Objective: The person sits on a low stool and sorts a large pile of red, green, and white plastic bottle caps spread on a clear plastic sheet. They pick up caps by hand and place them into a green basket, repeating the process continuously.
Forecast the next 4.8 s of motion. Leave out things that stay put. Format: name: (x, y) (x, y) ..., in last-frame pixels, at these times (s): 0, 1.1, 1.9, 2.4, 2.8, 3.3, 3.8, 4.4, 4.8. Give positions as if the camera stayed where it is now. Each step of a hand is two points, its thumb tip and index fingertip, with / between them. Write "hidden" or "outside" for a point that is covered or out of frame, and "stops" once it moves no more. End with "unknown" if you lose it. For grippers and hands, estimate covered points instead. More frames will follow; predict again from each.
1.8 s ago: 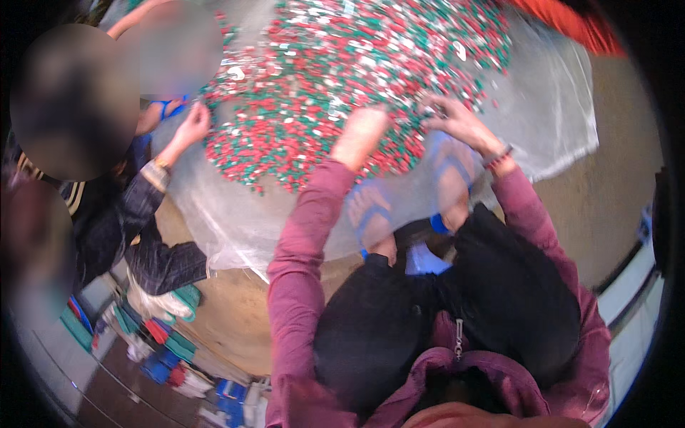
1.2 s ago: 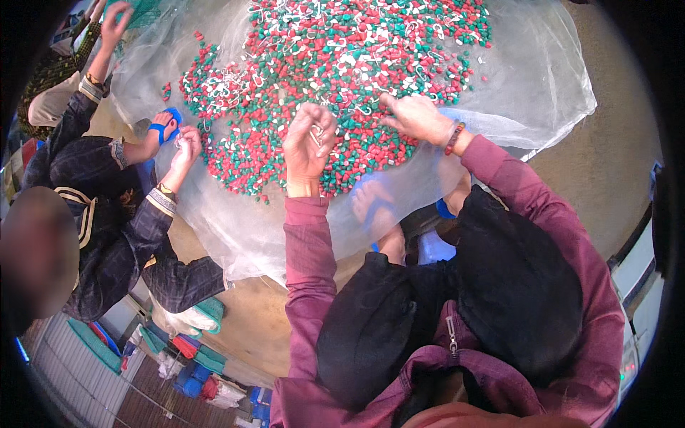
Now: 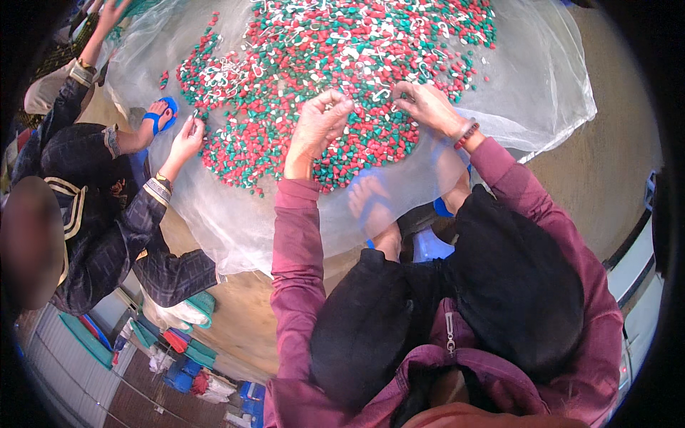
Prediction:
bunch of white plastic hooks: (330, 108) (303, 108) (296, 122) (298, 118) (299, 116) (280, 128) (290, 123) (301, 117) (297, 123)
bunch of white plastic hooks: (406, 97) (401, 87) (454, 60) (445, 90) (431, 92) (443, 94) hidden hidden hidden
left hand: (346, 102)/(345, 102) (321, 104)/(309, 109) (285, 113)/(298, 98) (333, 99)/(327, 87) (310, 106)/(302, 112) (259, 113)/(275, 124) (321, 102)/(312, 102) (304, 99)/(309, 115) (276, 98)/(290, 105)
right hand: (399, 105)/(395, 93) (390, 74)/(386, 80) (462, 47)/(442, 45) (436, 93)/(435, 84) (424, 78)/(427, 94) (436, 59)/(421, 74) (394, 88)/(399, 87) (395, 103)/(397, 93) (390, 101)/(391, 90)

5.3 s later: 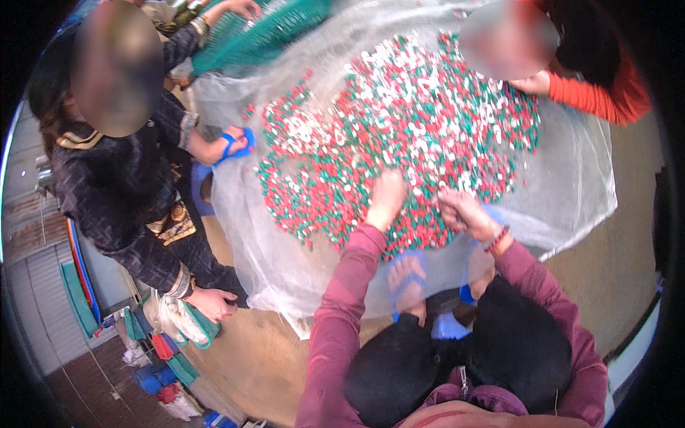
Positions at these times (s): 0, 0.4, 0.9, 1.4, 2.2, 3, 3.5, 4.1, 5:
bunch of white plastic hooks: (378, 189) (386, 185) (423, 216) (259, 4) hidden hidden hidden hidden hidden
bunch of white plastic hooks: (452, 214) (457, 201) (425, 216) (259, 4) hidden hidden hidden hidden hidden
left hand: (404, 185)/(397, 181) (400, 180)/(391, 186) (410, 189)/(424, 186) (224, 35)/(253, 27) (427, 225)/(432, 220) (401, 195)/(407, 188) (390, 192)/(391, 178) (371, 198)/(368, 172) (391, 191)/(384, 168)
right hand: (442, 193)/(435, 204) (458, 180)/(440, 174) (423, 221)/(405, 193) (482, 160)/(473, 140) (451, 186)/(444, 173) (463, 196)/(452, 182) (446, 194)/(445, 186) (467, 176)/(463, 177) (438, 176)/(433, 167)

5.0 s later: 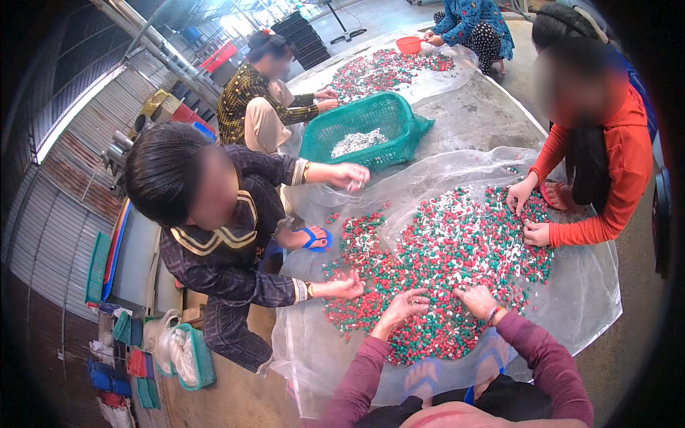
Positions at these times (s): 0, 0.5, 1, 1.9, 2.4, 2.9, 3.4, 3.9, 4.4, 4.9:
handful of white plastic hooks: hidden hidden hidden hidden hidden hidden (463, 318) (469, 322) (468, 302) (465, 308)
left hand: (427, 308)/(425, 291) (430, 290)/(430, 293) (446, 302)/(447, 297) (458, 311)/(456, 305) (435, 313)/(435, 310) (425, 304)/(426, 306) (441, 301)/(441, 300) (443, 313)/(443, 310) (427, 304)/(426, 316) (458, 317)/(455, 315)
right hand: (465, 303)/(463, 295) (461, 307)/(457, 298) (457, 300)/(463, 301) (488, 295)/(486, 290) (475, 308)/(474, 296) (459, 314)/(458, 313) (458, 303)/(448, 306) (460, 310)/(455, 312) (469, 298)/(462, 292) (467, 298)/(467, 300)

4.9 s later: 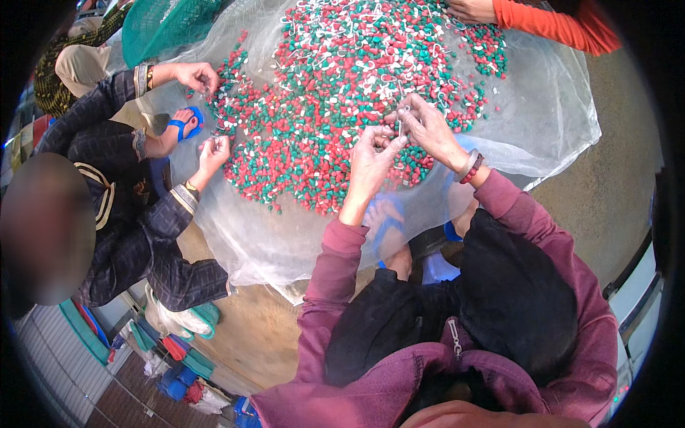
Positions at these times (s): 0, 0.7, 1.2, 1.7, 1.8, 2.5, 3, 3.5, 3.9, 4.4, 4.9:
handful of white plastic hooks: (402, 123) (434, 157) (482, 116) (459, 124) (454, 126) (411, 141) (433, 130) (454, 120) (458, 119) (463, 117) (468, 116)
small bunch of white plastic hooks: (358, 147) (367, 156) (356, 139) (347, 125) (345, 136) (364, 127) (354, 128) (345, 129) (338, 130) (352, 134) (365, 138)
left hand: (397, 138)/(391, 134) (364, 142)/(369, 157) (405, 120)/(402, 110) (342, 115)/(351, 127) (337, 118)/(348, 128) (363, 130)/(363, 126) (397, 148)/(390, 147) (348, 133)/(343, 125) (333, 133)/(331, 132) (384, 129)/(377, 123) (375, 143)/(367, 143)
right hand: (400, 108)/(401, 110) (423, 131)/(416, 145) (471, 89)/(461, 90) (411, 110)/(412, 111) (406, 107)/(401, 122) (388, 125)/(396, 140) (398, 114)/(404, 133) (445, 100)/(438, 104) (425, 117)/(426, 107) (429, 114)/(424, 111) (473, 100)/(456, 104)

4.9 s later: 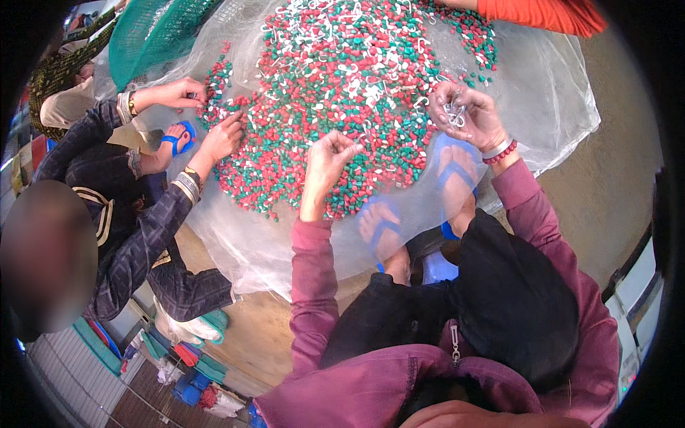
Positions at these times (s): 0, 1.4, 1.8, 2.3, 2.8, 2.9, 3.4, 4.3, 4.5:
handful of white plastic hooks: (455, 113) hidden (435, 120) (374, 173) (379, 171) (374, 173) (284, 74) hidden hidden
small bunch of white plastic hooks: (353, 142) hidden (328, 149) (374, 176) (380, 173) (374, 176) (284, 74) hidden hidden
left hand: (363, 147)/(355, 148) (347, 122)/(341, 129) (318, 136)/(326, 148) (368, 144)/(387, 139) (366, 136)/(392, 129) (361, 138)/(383, 129) (247, 65)/(266, 37) (389, 144)/(392, 137) (339, 149)/(341, 138)
right hand: (459, 97)/(442, 102) (420, 114)/(417, 105) (418, 102)/(421, 112) (385, 180)/(365, 172) (378, 196)/(358, 179) (379, 192)/(356, 173) (441, 107)/(424, 87) (434, 113)/(427, 83) (424, 106)/(422, 83)

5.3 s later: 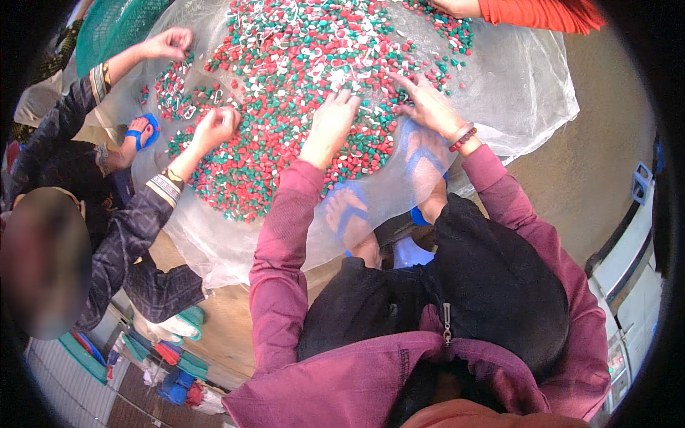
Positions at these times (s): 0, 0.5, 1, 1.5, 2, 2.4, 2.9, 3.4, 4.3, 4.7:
few white plastic hooks: hidden (307, 113) (308, 63) (312, 89) (297, 93) (318, 58) (323, 94) (326, 122) stops
left hand: (350, 117)/(356, 105) (308, 115)/(302, 100) (311, 64)/(321, 72) (327, 93)/(317, 89) (287, 85)/(300, 94) (330, 65)/(330, 77) (330, 102)/(317, 98) (329, 121)/(326, 125) (335, 131)/(324, 125) (329, 121)/(320, 132)
right hand: (404, 106)/(391, 73) (372, 121)/(365, 105) (369, 131)/(352, 116) (398, 96)/(390, 88) (401, 115)/(391, 99) (390, 119)/(386, 108) (391, 109)/(387, 92) (362, 118)/(361, 104) (448, 55)/(452, 81) (408, 89)/(411, 107)

